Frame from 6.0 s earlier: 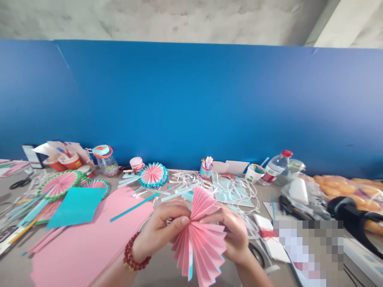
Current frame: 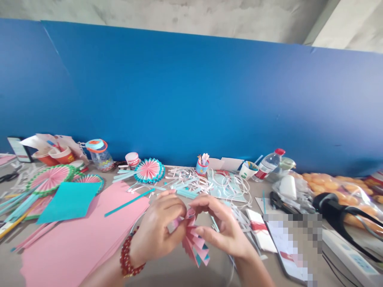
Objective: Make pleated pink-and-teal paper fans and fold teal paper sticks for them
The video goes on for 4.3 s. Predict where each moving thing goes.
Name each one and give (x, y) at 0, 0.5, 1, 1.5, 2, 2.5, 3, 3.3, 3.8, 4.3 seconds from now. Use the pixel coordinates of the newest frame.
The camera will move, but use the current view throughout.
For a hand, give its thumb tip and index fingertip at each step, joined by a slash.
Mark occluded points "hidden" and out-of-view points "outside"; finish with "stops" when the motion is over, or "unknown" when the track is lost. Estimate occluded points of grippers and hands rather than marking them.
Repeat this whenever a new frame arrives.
pink-and-teal pleated paper fan: (194, 239) (190, 246) (190, 248) (184, 242) (186, 243) (186, 236) (185, 232) (184, 235) (185, 242) (183, 242)
left hand: (184, 220)/(188, 224) (187, 217)/(185, 231) (187, 219)/(183, 232) (183, 215)/(181, 226) (184, 214)/(180, 227) (182, 211)/(183, 215) (178, 206)/(177, 215) (180, 208)/(178, 216) (179, 212)/(182, 214) (177, 217)/(182, 218)
right hand: (196, 231)/(191, 208) (195, 226)/(189, 209) (192, 229)/(189, 216) (190, 216)/(186, 216) (190, 216)/(188, 212) (190, 213)/(186, 206) (189, 211)/(183, 207) (188, 214)/(183, 211) (190, 220)/(189, 217) (193, 221)/(188, 217)

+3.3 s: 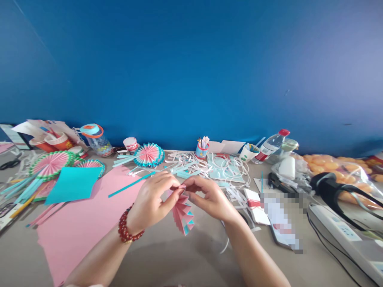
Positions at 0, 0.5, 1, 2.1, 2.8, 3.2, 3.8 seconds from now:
pink-and-teal pleated paper fan: (183, 212) (184, 218) (182, 218) (184, 214) (186, 187) (176, 167) (183, 175)
left hand: (178, 188)/(177, 195) (177, 191)/(181, 193) (175, 196)/(181, 197) (179, 195)/(180, 203) (172, 176)/(176, 165) (167, 167)/(170, 165) (175, 177)/(175, 164)
right hand: (187, 193)/(182, 191) (188, 198)/(187, 195) (191, 199)/(187, 196) (194, 196)/(190, 189) (209, 180)/(207, 176) (205, 179)/(202, 175) (188, 183)/(188, 177)

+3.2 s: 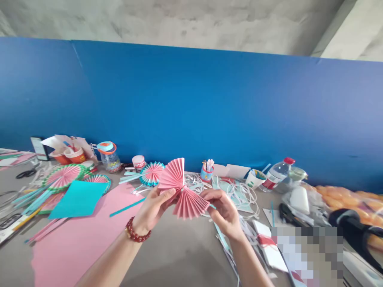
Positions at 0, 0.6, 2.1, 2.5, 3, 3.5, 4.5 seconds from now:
pink-and-teal pleated paper fan: (182, 190) (188, 198) (193, 196) (192, 200) (185, 198) (188, 201) (187, 208)
left hand: (173, 189)/(176, 187) (180, 200)/(181, 187) (181, 196)/(179, 193) (176, 198)/(190, 188) (184, 199)/(181, 207) (187, 206)/(188, 206) (179, 196)/(179, 206)
right hand: (210, 206)/(207, 201) (193, 208)/(193, 201) (199, 203)/(187, 210) (195, 203)/(186, 215) (191, 204)/(191, 197) (203, 198)/(204, 191) (204, 194)/(205, 194)

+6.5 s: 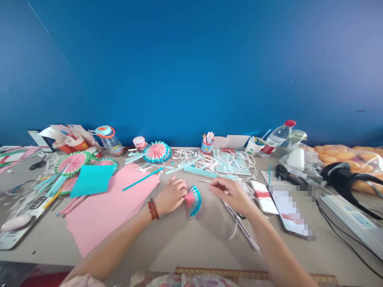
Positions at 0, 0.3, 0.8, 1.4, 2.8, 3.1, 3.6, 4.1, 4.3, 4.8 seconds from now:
pink-and-teal pleated paper fan: (191, 200) (183, 187) (179, 190) stops
light teal creased paper strip: (200, 172) (200, 172) (200, 172) (206, 169) (189, 224) (193, 224) (190, 227) (190, 222) (189, 222) (191, 228)
left hand: (183, 196)/(186, 198) (177, 186)/(179, 188) (149, 181)/(152, 176) (142, 183)/(145, 181) (179, 213)/(183, 199) (167, 200)/(167, 196) (175, 206)/(173, 206) (187, 217)/(185, 215) (189, 219)/(184, 219) (190, 222)/(187, 220)
right hand: (212, 187)/(212, 191) (213, 215)/(214, 219) (212, 217)/(210, 220) (199, 162)/(199, 159) (199, 231)/(200, 234) (201, 231)/(202, 234) (196, 233)/(197, 238) (195, 236)/(197, 241) (194, 237)/(197, 243) (191, 229)/(192, 227)

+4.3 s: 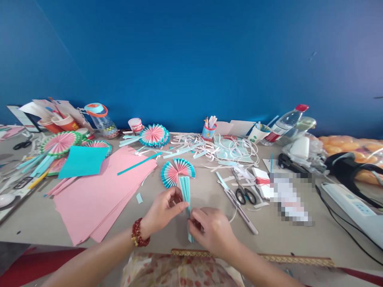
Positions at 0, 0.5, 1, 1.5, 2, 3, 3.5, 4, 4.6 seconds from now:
light teal creased paper strip: (187, 206) (189, 211) (190, 212) (189, 214) (189, 213) (190, 214) (190, 212) (189, 214) (191, 207)
left hand: (188, 202)/(183, 202) (189, 205)/(185, 203) (189, 206)/(184, 204) (186, 206)/(185, 204) (187, 207)/(185, 205) (185, 208)/(185, 207) (183, 208)/(182, 216) (185, 207)/(185, 205) (186, 204)/(188, 202)
right hand: (192, 220)/(196, 226) (190, 212)/(191, 210) (192, 209)/(191, 212) (194, 206)/(193, 212) (194, 214)/(191, 210) (196, 213)/(192, 209) (196, 210)/(194, 206) (193, 214)/(190, 206) (200, 210)/(197, 204)

